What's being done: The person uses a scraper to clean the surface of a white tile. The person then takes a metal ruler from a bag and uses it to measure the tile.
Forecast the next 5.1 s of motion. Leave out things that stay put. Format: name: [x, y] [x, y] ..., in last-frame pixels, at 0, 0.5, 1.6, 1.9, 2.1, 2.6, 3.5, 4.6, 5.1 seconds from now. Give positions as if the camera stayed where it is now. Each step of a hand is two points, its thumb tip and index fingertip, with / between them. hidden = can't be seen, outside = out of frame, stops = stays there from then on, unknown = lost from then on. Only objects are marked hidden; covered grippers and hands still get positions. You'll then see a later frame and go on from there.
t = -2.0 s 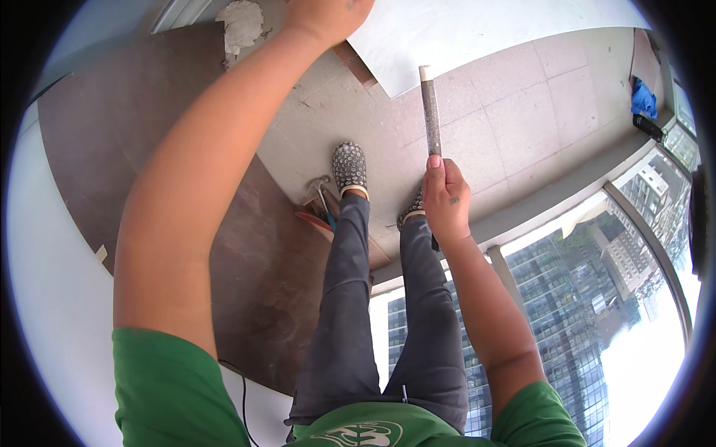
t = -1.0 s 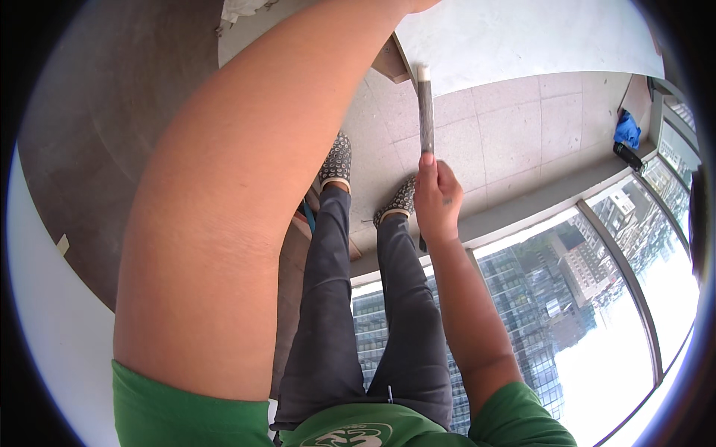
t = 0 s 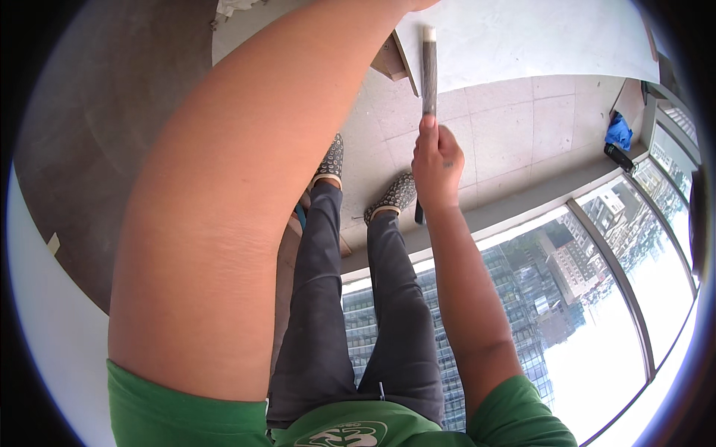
metal file with black handle: [430, 115] [421, 126] [424, 114] [421, 113] [424, 111] [493, 163] [474, 189] [432, 158] [439, 144]
right hand: [428, 118]/[417, 145] [418, 127]/[404, 153] [417, 116]/[402, 144] [409, 114]/[399, 139] [411, 111]/[397, 137] [481, 155]/[461, 171] [457, 181]/[443, 194] [403, 155]/[391, 173] [405, 142]/[393, 163]

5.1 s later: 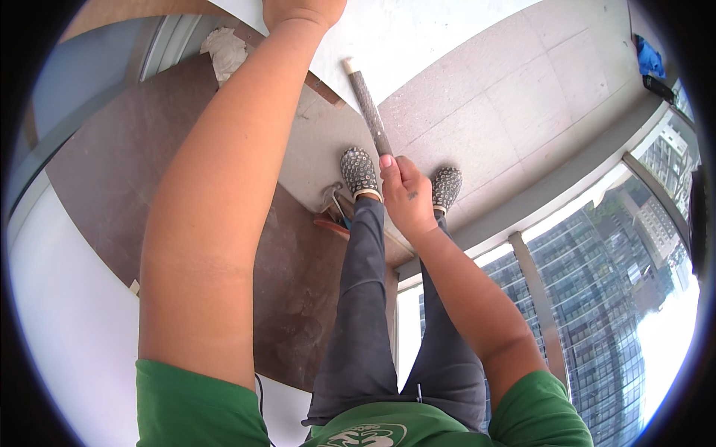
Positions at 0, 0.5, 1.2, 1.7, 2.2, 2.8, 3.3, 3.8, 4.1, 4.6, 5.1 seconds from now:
metal file with black handle: [386, 156] [492, 139] [458, 215] [404, 124] [410, 73] stops
left hand: outside outside [302, 191]/[292, 207] [345, 219]/[336, 199] [361, 184]/[362, 170] [516, 273]/[546, 233] unknown
right hand: [383, 155]/[385, 175] [496, 132]/[478, 150] [443, 220]/[446, 209] [420, 135]/[420, 122] [419, 122]/[425, 115] [479, 253]/[485, 248] [544, 272]/[534, 286] [609, 264]/[596, 273] [568, 243]/[541, 243] [675, 188]/[662, 192] [683, 163]/[664, 173]

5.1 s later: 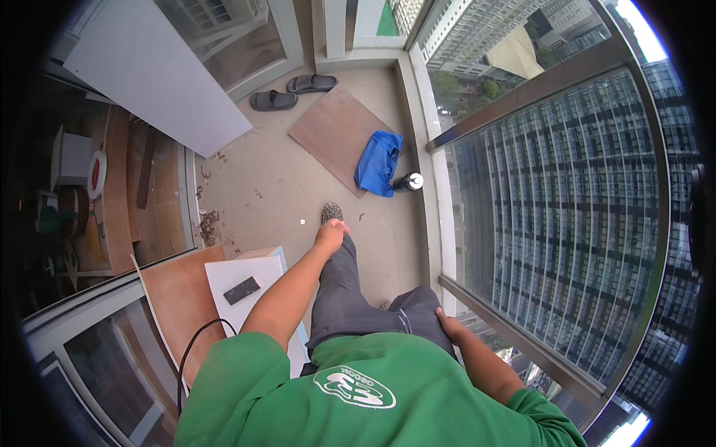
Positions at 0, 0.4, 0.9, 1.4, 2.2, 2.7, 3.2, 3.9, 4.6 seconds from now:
blue fabric bag: [378, 163] [378, 163] [378, 163] [387, 163] [387, 153] [387, 151] [383, 155] [385, 159] [388, 166]
left hand: [342, 220]/[344, 230] [376, 212]/[369, 214] [394, 190]/[389, 193] [400, 206]/[395, 201] [357, 174]/[358, 171] [369, 183]/[368, 179] [376, 187]/[377, 183] [370, 178]/[372, 189] [361, 185]/[360, 191]
right hand: [436, 308]/[438, 322] [404, 295]/[415, 281] [428, 278]/[435, 270] [431, 276]/[436, 270] [428, 273]/[432, 268] [388, 170]/[384, 171] [372, 172]/[372, 172] [381, 170]/[381, 172] [390, 183]/[389, 186]

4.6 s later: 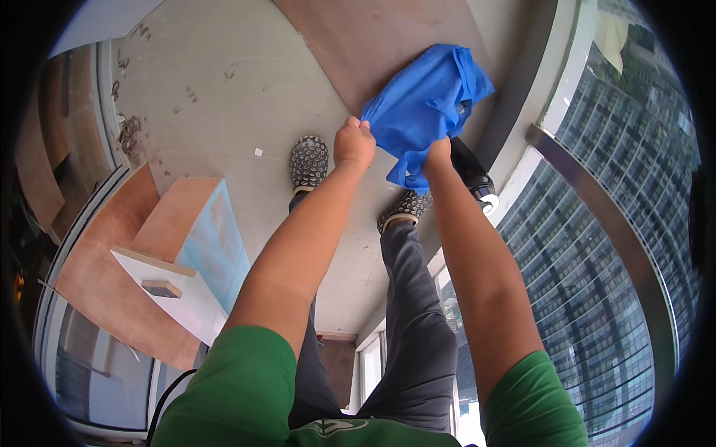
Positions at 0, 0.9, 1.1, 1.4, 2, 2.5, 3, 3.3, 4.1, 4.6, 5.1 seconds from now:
flat metal ruler: hidden [374, 265] [333, 325] [295, 372] [305, 353] [242, 270] [212, 243] [213, 237] [250, 313] [228, 251] [220, 247]
blue fabric bag: [427, 106] [410, 88] stops
left hand: [362, 121]/[356, 126] [390, 263]/[391, 279] [339, 331]/[359, 344] [266, 364]/[291, 353] [193, 334]/[193, 318] [183, 295]/[168, 293] [181, 296]/[165, 295] unknown
right hand: [417, 133]/[413, 133] [381, 323]/[360, 326] [327, 373]/[327, 361] [317, 402]/[317, 385] [302, 359]/[299, 349] [234, 272]/[238, 263] [216, 251]/[214, 238] [214, 245]/[215, 232] [253, 311]/[246, 306] [220, 255]/[222, 243] [219, 254]/[223, 243]

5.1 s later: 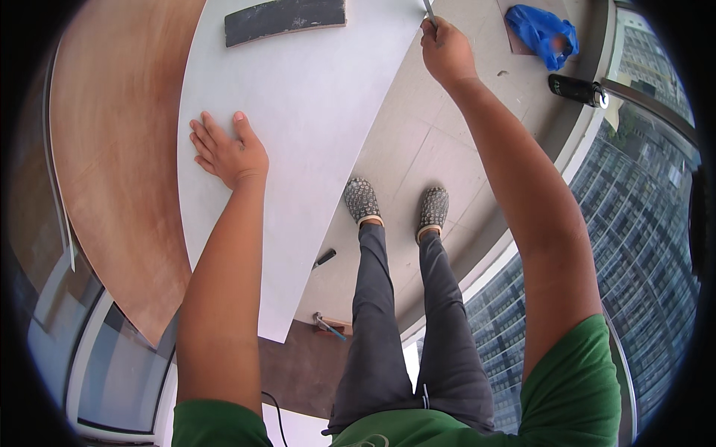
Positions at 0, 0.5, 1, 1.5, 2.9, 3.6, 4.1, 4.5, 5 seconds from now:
flat metal ruler: [433, 20] [375, 165] [398, 103] [405, 124] [421, 101] [332, 259] [339, 245] [346, 233] [319, 274]
right hand: [424, 27]/[424, 28] [378, 168]/[376, 155] [399, 112]/[402, 108] [402, 132]/[404, 128] [399, 74]/[406, 76] [333, 262]/[332, 253] [372, 181]/[371, 171] [348, 240]/[343, 229] [324, 280]/[314, 272]

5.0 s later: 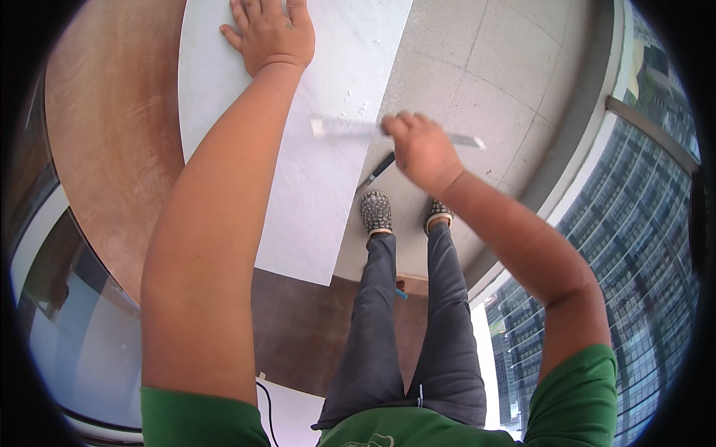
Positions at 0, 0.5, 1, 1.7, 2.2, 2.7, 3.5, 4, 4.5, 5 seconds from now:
flat metal ruler: [394, 131] [456, 42] [385, 146] [443, 69] [359, 235] [383, 197] [363, 266] [341, 288] [409, 249] [429, 275]
right hand: [402, 141]/[385, 128] [436, 7]/[435, 8] [385, 153]/[380, 144] [419, 57]/[424, 54] [364, 245]/[356, 236] [378, 207]/[375, 197] [346, 272]/[352, 274] [328, 287]/[338, 287] [391, 244]/[391, 246] [416, 267]/[413, 271]

